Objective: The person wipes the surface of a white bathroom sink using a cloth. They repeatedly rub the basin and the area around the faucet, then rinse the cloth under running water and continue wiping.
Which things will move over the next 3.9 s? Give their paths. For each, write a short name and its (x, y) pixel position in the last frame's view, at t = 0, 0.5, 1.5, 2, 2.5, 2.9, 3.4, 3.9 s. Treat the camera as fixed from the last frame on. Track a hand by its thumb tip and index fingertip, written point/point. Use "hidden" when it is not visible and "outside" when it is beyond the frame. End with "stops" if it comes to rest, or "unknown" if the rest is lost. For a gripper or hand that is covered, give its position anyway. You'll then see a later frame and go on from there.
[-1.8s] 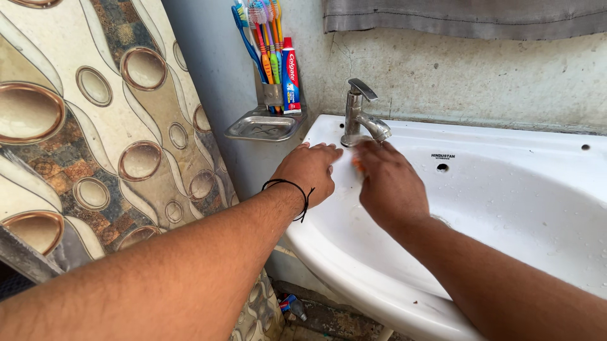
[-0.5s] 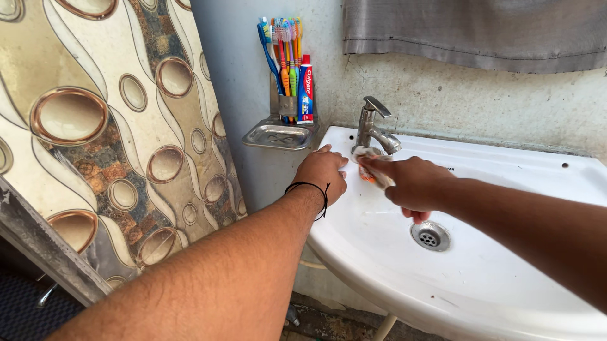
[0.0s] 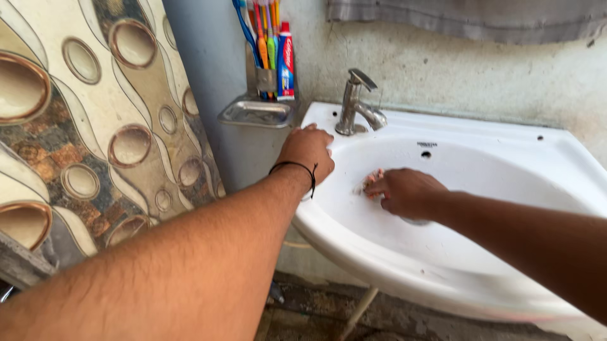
small white and orange cloth: (371, 184) (357, 175) (349, 166) (360, 168) (362, 168) (345, 170) (371, 167) (370, 167)
right hand: (385, 204)/(367, 197) (362, 165)/(363, 160) (351, 147)/(345, 145) (370, 150)/(359, 138) (364, 149)/(348, 140) (351, 151)/(336, 144) (382, 167)/(365, 140) (379, 156)/(365, 140)

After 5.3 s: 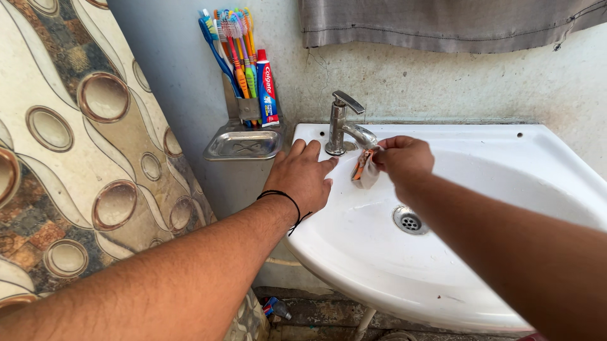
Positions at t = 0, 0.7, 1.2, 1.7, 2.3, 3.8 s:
small white and orange cloth: (366, 169) (363, 179) (338, 179) (334, 190) (344, 205) (326, 203)
right hand: (378, 154)/(379, 149) (376, 184)/(381, 174) (344, 173)/(349, 170) (339, 181)/(344, 179) (349, 195)/(351, 195) (334, 193)/(337, 191)

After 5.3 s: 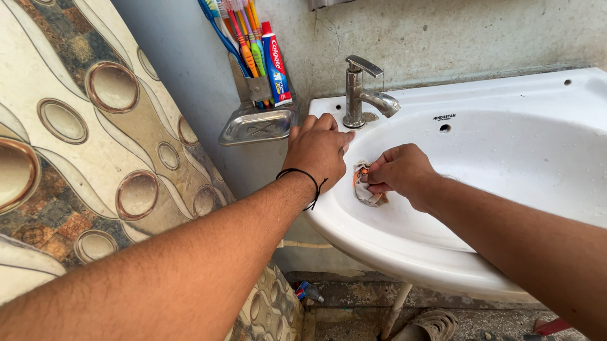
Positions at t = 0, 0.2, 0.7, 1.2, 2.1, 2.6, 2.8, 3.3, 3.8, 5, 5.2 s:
small white and orange cloth: (366, 186) (353, 186) (355, 187) (365, 183) (366, 212) (381, 209) (377, 219) (392, 210) (387, 227) (512, 234) (506, 240)
left hand: (338, 155)/(352, 141) (343, 155)/(354, 140) (343, 158)/(355, 140) (338, 151)/(341, 145) (342, 195)/(331, 163) (323, 190)/(333, 165) (328, 191)/(333, 166) (326, 191)/(335, 166) (336, 186)/(336, 160) (494, 242)/(495, 236) (487, 243)/(494, 237)
right hand: (369, 175)/(372, 176) (356, 173)/(362, 172) (357, 175)/(362, 174) (368, 176)/(372, 176) (361, 201)/(354, 199) (377, 207)/(373, 205) (371, 207)/(369, 212) (393, 213)/(389, 207) (365, 220)/(372, 211) (544, 207)/(536, 209) (599, 182)/(590, 184)

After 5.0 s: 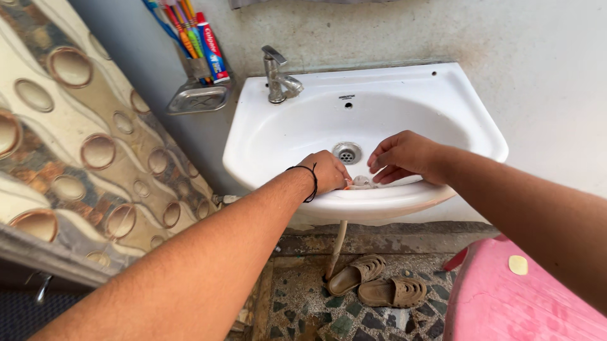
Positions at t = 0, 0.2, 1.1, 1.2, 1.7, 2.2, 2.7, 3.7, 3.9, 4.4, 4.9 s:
small white and orange cloth: (359, 184) (357, 188) (392, 191) (400, 197) (411, 194) (421, 182) (432, 169) (462, 161) (436, 156) (452, 158) (440, 158)
left hand: (346, 189)/(351, 186) (344, 190)/(352, 187) (399, 191)/(390, 195) (415, 193)/(409, 200) (412, 187)/(409, 187) (430, 172)/(422, 173) (435, 163)/(429, 164) (461, 158)/(454, 160) (433, 154)/(428, 157) (456, 150)/(448, 156) (444, 152)/(425, 160)
right hand: (374, 165)/(371, 167) (409, 148)/(407, 150) (416, 159)/(418, 162) (417, 158)/(420, 161) (453, 159)/(511, 147) (480, 136)/(488, 178) (482, 134)/(486, 150) (484, 135)/(489, 149) (484, 135)/(488, 150) (486, 135)/(490, 150) (485, 136)/(512, 129)

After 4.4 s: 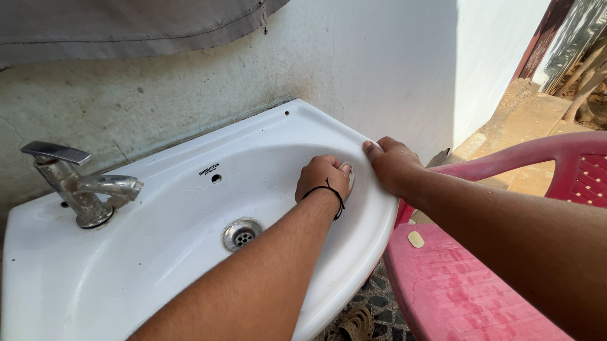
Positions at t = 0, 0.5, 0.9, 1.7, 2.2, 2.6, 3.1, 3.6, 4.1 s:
small white and orange cloth: (348, 177) (338, 182) (354, 174) (323, 147) (340, 137) (326, 138) (329, 132) (321, 128) (323, 119)
left hand: (348, 168)/(342, 177) (340, 175)/(324, 192) (358, 169)/(349, 173) (321, 136)/(323, 151) (336, 132)/(331, 142) (326, 132)/(318, 144) (325, 125)/(320, 137) (315, 134)/(311, 143) (321, 121)/(317, 129)
right hand: (368, 143)/(372, 155) (368, 144)/(377, 130) (354, 165)/(361, 127) (351, 114)/(353, 118) (352, 116)/(355, 120) (352, 117)/(355, 120) (352, 112)/(353, 116) (340, 116)/(346, 125) (344, 111)/(349, 122)

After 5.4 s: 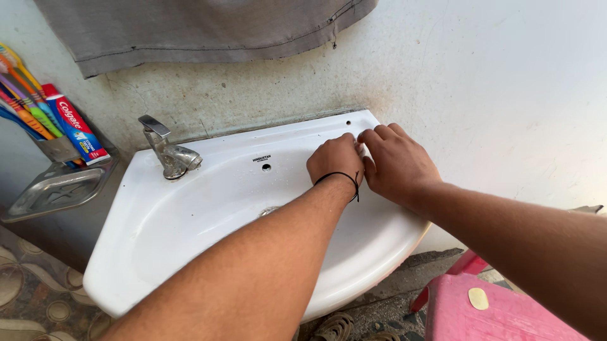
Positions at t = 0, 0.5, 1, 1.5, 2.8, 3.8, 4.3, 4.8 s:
small white and orange cloth: (363, 152) (288, 145) (242, 184) (229, 198) (257, 197) (265, 201) (264, 190) (260, 193)
left hand: (355, 148)/(351, 155) (253, 173)/(261, 153) (209, 191)/(223, 159) (189, 209)/(216, 167) (220, 199)/(222, 157) stops
right hand: (365, 159)/(364, 141) (299, 148)/(299, 146) (253, 181)/(248, 180) (237, 200)/(234, 193) (255, 181)/(260, 169) (272, 189)/(275, 186) (260, 172)/(277, 181) (260, 167)/(274, 177)

